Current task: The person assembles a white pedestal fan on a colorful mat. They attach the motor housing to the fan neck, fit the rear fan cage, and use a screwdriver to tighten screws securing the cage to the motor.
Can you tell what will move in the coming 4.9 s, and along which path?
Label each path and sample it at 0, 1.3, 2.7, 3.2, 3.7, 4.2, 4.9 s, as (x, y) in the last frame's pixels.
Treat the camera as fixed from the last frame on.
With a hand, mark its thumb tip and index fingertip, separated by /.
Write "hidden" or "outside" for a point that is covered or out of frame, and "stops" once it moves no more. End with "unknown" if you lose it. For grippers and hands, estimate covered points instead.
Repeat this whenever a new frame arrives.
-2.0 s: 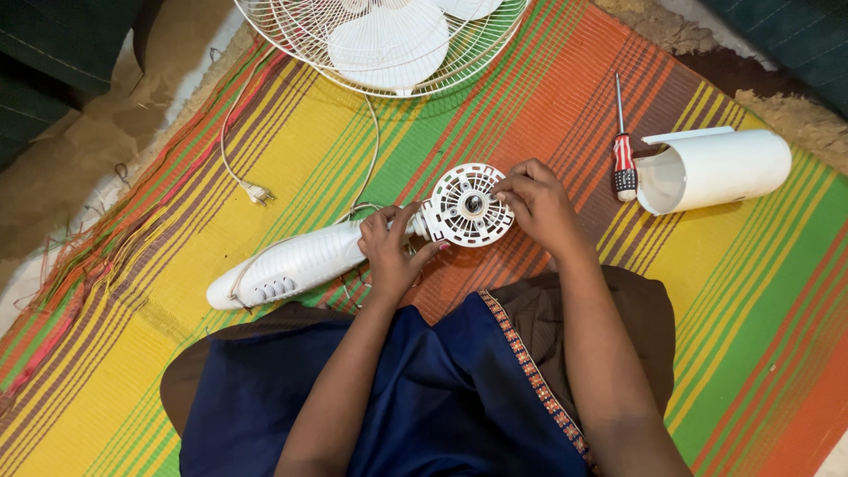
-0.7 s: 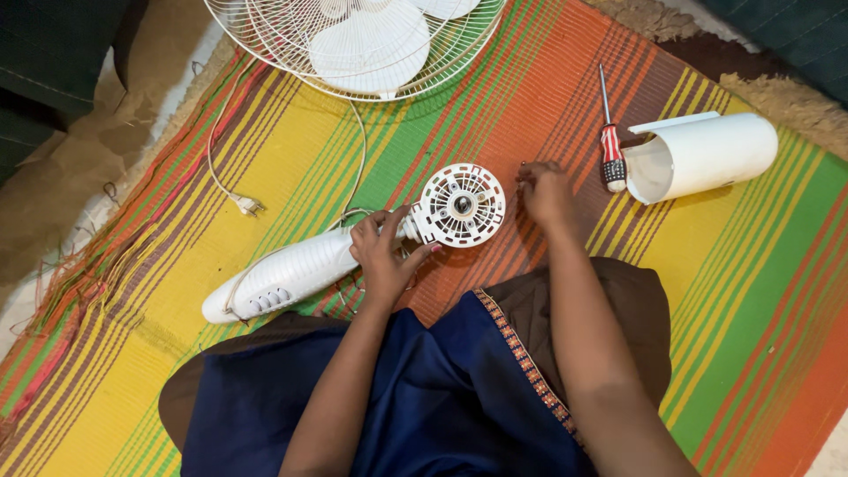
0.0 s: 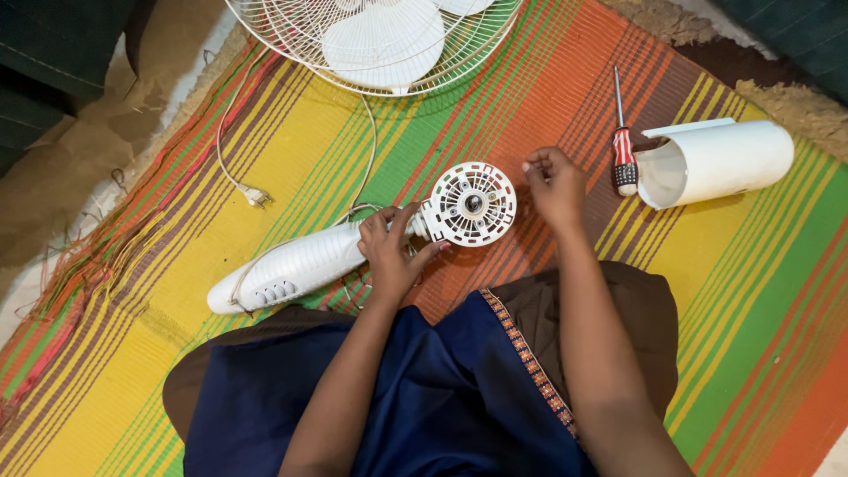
right hand: (526, 165)/(531, 159) (474, 186)/(467, 178) (482, 189)/(469, 180) stops

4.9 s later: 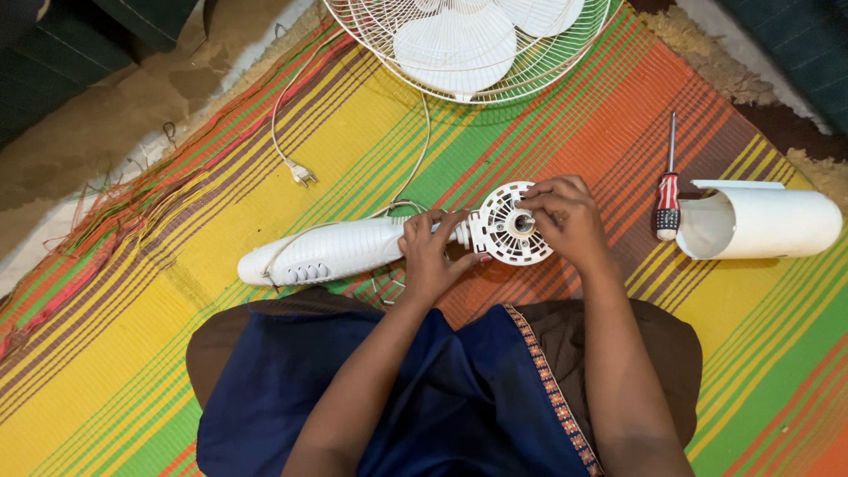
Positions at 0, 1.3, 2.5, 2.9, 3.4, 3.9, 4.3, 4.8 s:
white fan motor and neck assembly: (391, 240) (389, 239) (391, 243) (398, 250) (427, 239) (426, 236) (406, 258) (415, 237)
left hand: (486, 261)/(464, 213) (487, 260)/(465, 214) (486, 264)/(463, 215) (488, 264)/(462, 214) (498, 259)/(485, 207) (504, 255)/(478, 198) (485, 284)/(475, 190) (498, 281)/(493, 188)
right hand: (535, 211)/(524, 203) (522, 211)/(524, 199) (523, 199)/(521, 190) (622, 251)/(621, 232) outside outside (742, 184)/(733, 181) (652, 185)/(667, 183)

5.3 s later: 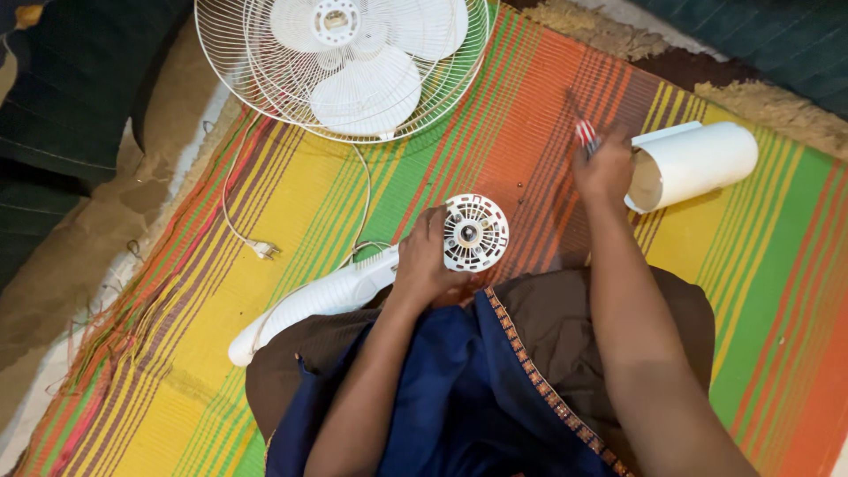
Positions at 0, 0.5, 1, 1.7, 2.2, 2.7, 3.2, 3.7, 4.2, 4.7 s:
screwdriver with stars-and-stripes handle: (586, 135) (576, 189) (548, 203) (544, 208) (545, 209) (542, 212) (544, 208) (542, 209) (540, 219) (521, 254)
right hand: (580, 140)/(611, 130) (590, 189)/(650, 142) (557, 210)/(608, 163) (553, 214)/(599, 170) (553, 216)/(600, 169) (551, 217)/(595, 172) (552, 215)/(600, 170) (548, 218)/(595, 174) (523, 225)/(578, 195) (504, 260)/(528, 244)

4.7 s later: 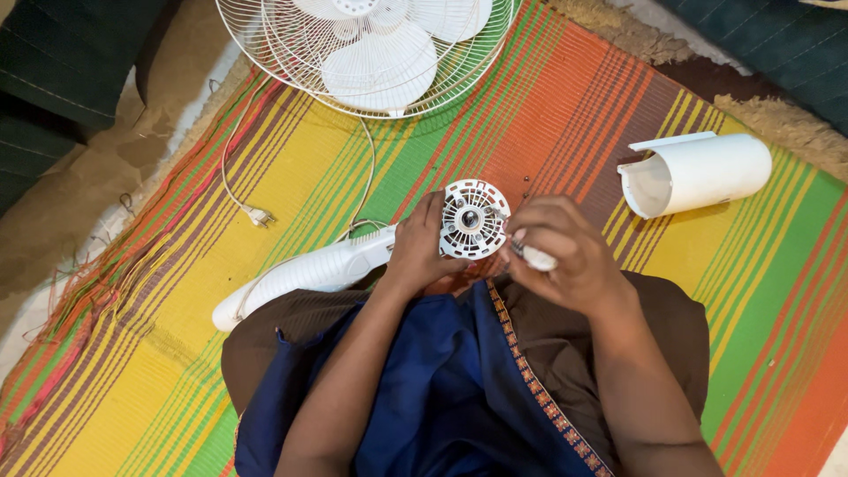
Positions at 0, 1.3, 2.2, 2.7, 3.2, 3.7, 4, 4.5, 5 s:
screwdriver with stars-and-stripes handle: (517, 241) (554, 213) (547, 217) (534, 224) (533, 224) (534, 223) (542, 217) (536, 219) (544, 206)
right hand: (499, 248)/(525, 231) (563, 221)/(603, 199) (550, 229)/(589, 204) (529, 241)/(570, 218) (528, 241)/(564, 220) (532, 235)/(571, 213) (540, 229)/(584, 204) (534, 232)/(576, 207) (534, 206)/(591, 179)

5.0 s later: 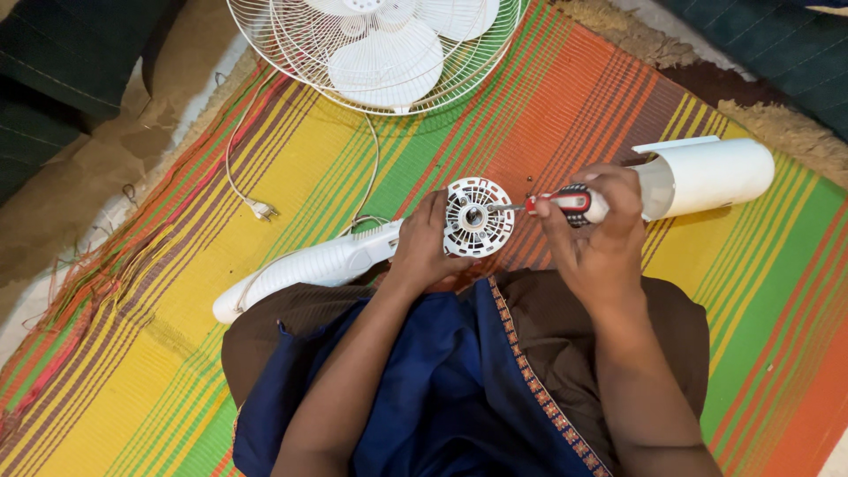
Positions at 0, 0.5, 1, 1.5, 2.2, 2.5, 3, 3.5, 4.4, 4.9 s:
screwdriver with stars-and-stripes handle: (547, 204) (555, 201) (537, 208) (518, 227) (528, 195) (527, 181) (531, 189) (537, 183) (539, 187) (533, 208)
right hand: (537, 204)/(594, 177) (543, 196)/(598, 170) (543, 206)/(582, 177) (528, 230)/(543, 176) (537, 174)/(568, 135) (510, 169)/(559, 126) (534, 189)/(557, 148) (561, 196)/(569, 150) (632, 165)/(579, 137) (606, 215)/(578, 176)

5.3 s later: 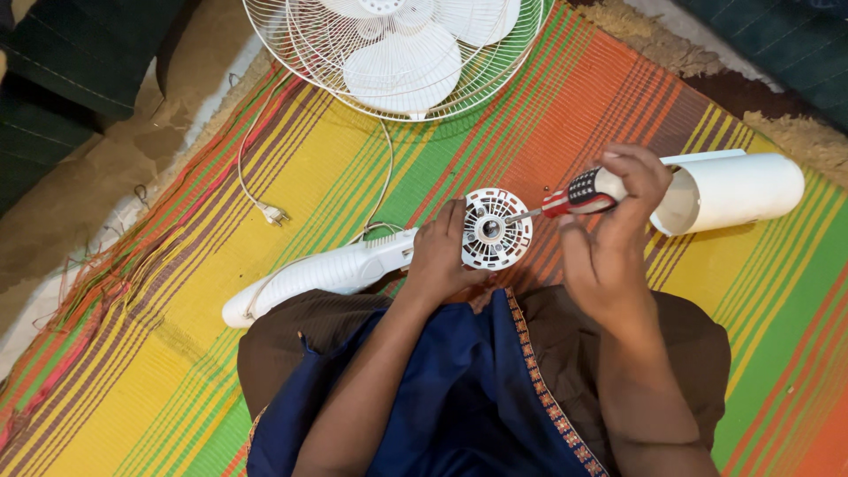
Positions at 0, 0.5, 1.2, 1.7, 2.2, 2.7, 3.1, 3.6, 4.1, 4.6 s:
screwdriver with stars-and-stripes handle: (562, 203) (557, 214) (555, 219) (569, 228) (551, 242) (555, 239) (563, 240) (541, 255) (545, 237) (547, 244)
right hand: (567, 214)/(606, 165) (539, 202)/(604, 175) (549, 214)/(591, 179) (561, 213)/(620, 216) (536, 248)/(582, 237) (561, 239)/(618, 240) (580, 258)/(595, 226) (552, 276)/(558, 230) (553, 262)/(555, 220) (550, 254)/(568, 214)

